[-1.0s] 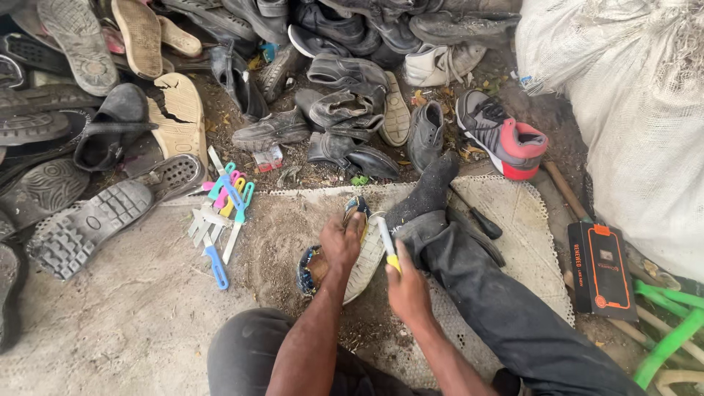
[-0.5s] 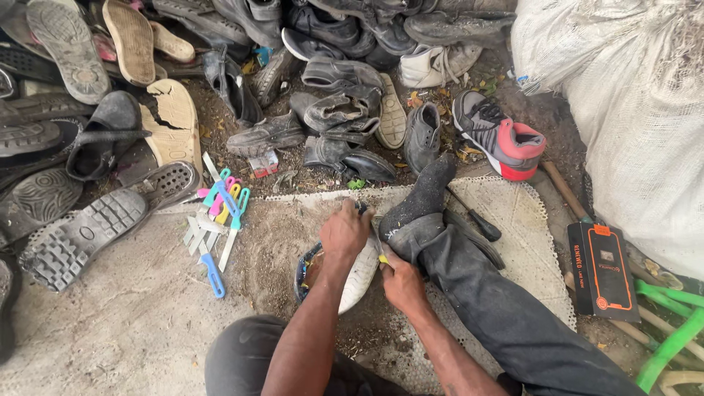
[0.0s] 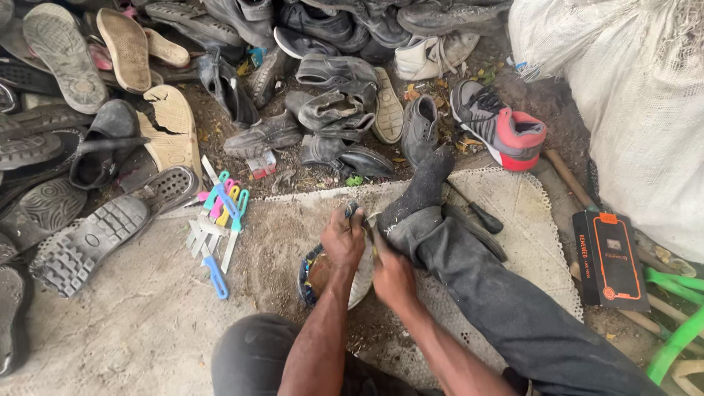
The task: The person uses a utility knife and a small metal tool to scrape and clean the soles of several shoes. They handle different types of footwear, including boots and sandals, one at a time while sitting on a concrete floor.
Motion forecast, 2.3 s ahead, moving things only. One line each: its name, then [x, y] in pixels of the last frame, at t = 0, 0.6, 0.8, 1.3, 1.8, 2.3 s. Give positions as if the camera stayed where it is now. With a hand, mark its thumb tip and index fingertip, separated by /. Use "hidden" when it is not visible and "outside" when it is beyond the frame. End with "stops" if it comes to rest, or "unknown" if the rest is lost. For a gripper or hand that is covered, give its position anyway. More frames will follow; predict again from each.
yellow-handled knife: [372, 239] [363, 234] [391, 269] [368, 299] [378, 301] [402, 329]
blue patterned shoe with white sole: [339, 262] [336, 267] [338, 261] [333, 266] [348, 261] [357, 262]
left hand: [357, 214]/[349, 218] [344, 212]/[343, 221] [330, 211]/[330, 216] [316, 206]/[313, 206] [370, 251]/[340, 238] [370, 247]/[368, 245]
right hand: [378, 263]/[378, 239] [379, 266]/[375, 238] [398, 287]/[394, 259] [385, 303]/[378, 276] [396, 318]/[389, 308] [409, 349]/[409, 322]

